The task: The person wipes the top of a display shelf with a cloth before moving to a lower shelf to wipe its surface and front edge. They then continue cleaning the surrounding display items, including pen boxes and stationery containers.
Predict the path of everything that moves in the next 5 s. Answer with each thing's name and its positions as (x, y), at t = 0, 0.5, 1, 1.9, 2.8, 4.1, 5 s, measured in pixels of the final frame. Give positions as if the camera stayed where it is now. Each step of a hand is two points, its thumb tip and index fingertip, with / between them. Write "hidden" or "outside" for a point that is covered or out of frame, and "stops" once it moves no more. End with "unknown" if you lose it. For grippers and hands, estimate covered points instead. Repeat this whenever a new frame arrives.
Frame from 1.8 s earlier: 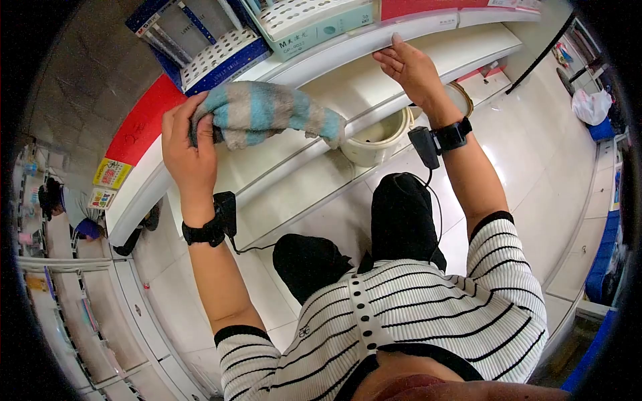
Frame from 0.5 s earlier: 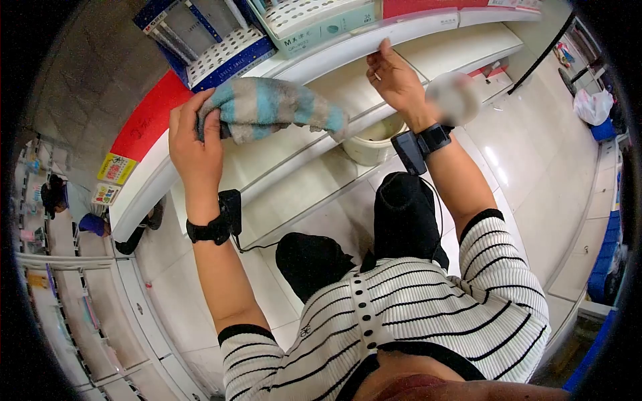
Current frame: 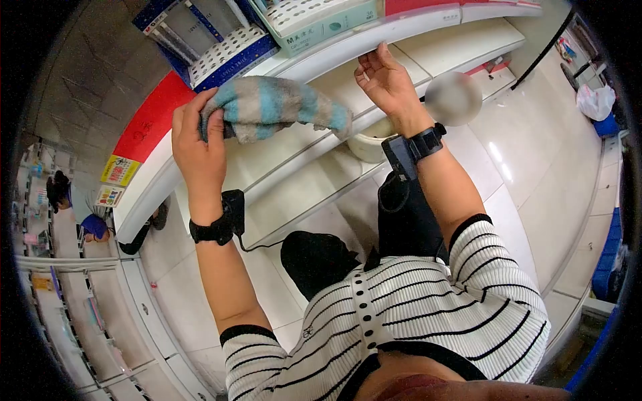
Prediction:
blue and gray striped cloth: (273, 103) (274, 104) (274, 103) (275, 103) (350, 49) (206, 103) (203, 107)
left hand: (216, 111)/(213, 91) (219, 108)/(214, 90) (219, 109)/(215, 92) (220, 108)/(213, 90) (301, 78)/(314, 57) (181, 139)/(165, 129) (182, 141)/(166, 133)
right hand: (384, 42)/(372, 45) (372, 48)/(355, 48) (383, 43)/(365, 43) (338, 76)/(321, 79) (392, 46)/(397, 25) (240, 95)/(235, 72) (242, 94)/(237, 70)

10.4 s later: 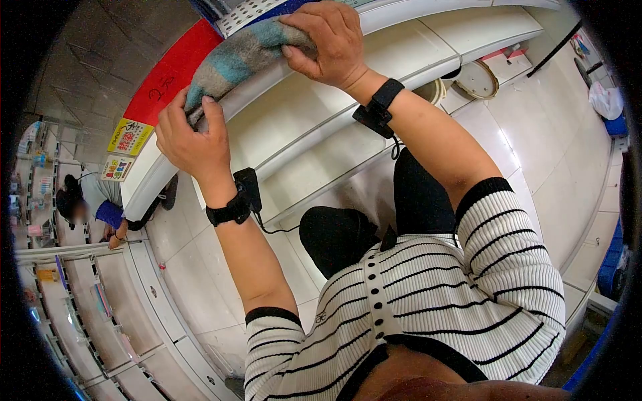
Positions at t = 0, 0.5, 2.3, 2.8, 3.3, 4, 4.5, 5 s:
blue and gray striped cloth: (239, 56) (239, 56) hidden (296, 50) (292, 50) (292, 49) (305, 38) (290, 48)

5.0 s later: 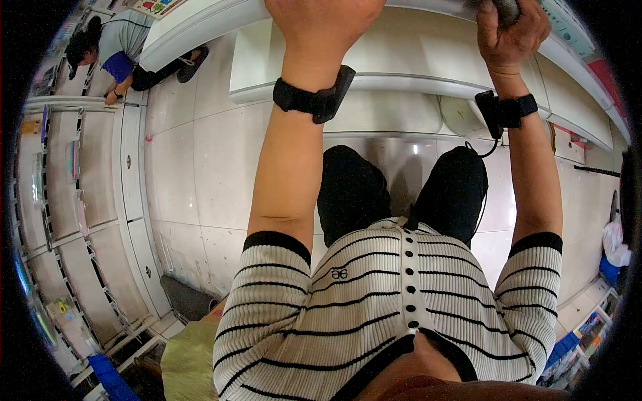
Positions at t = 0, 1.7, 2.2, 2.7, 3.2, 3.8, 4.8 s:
blue and gray striped cloth: (507, 11) (504, 8) outside outside outside hidden hidden
right hand: (490, 2)/outside (492, 3)/outside (485, 3)/outside (497, 26)/(502, 13) (498, 32)/outside unknown

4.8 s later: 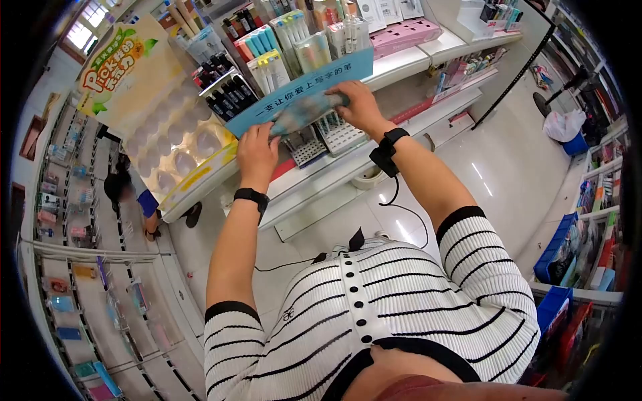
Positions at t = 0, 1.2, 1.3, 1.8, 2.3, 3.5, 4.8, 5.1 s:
blue and gray striped cloth: (303, 112) (353, 87) (364, 82) (397, 68) (397, 69) (367, 82) (392, 70) (391, 69)
left hand: (276, 139)/(271, 124) (323, 114)/(323, 95) (334, 108)/(334, 90) (370, 88)/(373, 72) (370, 89)/(372, 74) (395, 81)/(387, 75) (373, 88)/(372, 75) (373, 89)/(372, 75)
right hand: (340, 106)/(329, 93) (386, 83)/(377, 75) (395, 79)/(388, 71) (424, 69)/(418, 60) (416, 72)/(417, 59) (420, 66)/(419, 55) (413, 70)/(416, 59) (413, 71)/(416, 59)

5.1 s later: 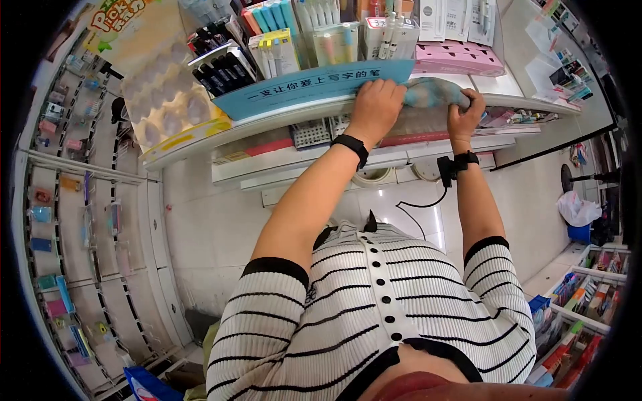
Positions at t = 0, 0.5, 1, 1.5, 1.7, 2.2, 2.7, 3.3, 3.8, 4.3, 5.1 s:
blue and gray striped cloth: (429, 92) (428, 93) (430, 93) (425, 93) (418, 95) (343, 103) (305, 111) (307, 110) (307, 111) (298, 109) (352, 79)
left hand: (398, 107)/(403, 92) (398, 107)/(404, 92) (398, 108)/(406, 92) (392, 108)/(403, 92) (382, 108)/(392, 93) (305, 122)/(308, 103) (267, 131)/(267, 112) (265, 131)/(268, 113) (269, 131)/(270, 111) (267, 130)/(272, 109) (318, 90)/(328, 69)
right hand: (454, 103)/(462, 92) (452, 101)/(462, 92) (453, 103)/(462, 92) (450, 104)/(458, 92) (444, 106)/(451, 91) (382, 109)/(387, 93) (345, 112)/(348, 96) (350, 115)/(353, 97) (348, 115)/(349, 97) (331, 121)/(322, 96) (403, 107)/(400, 83)

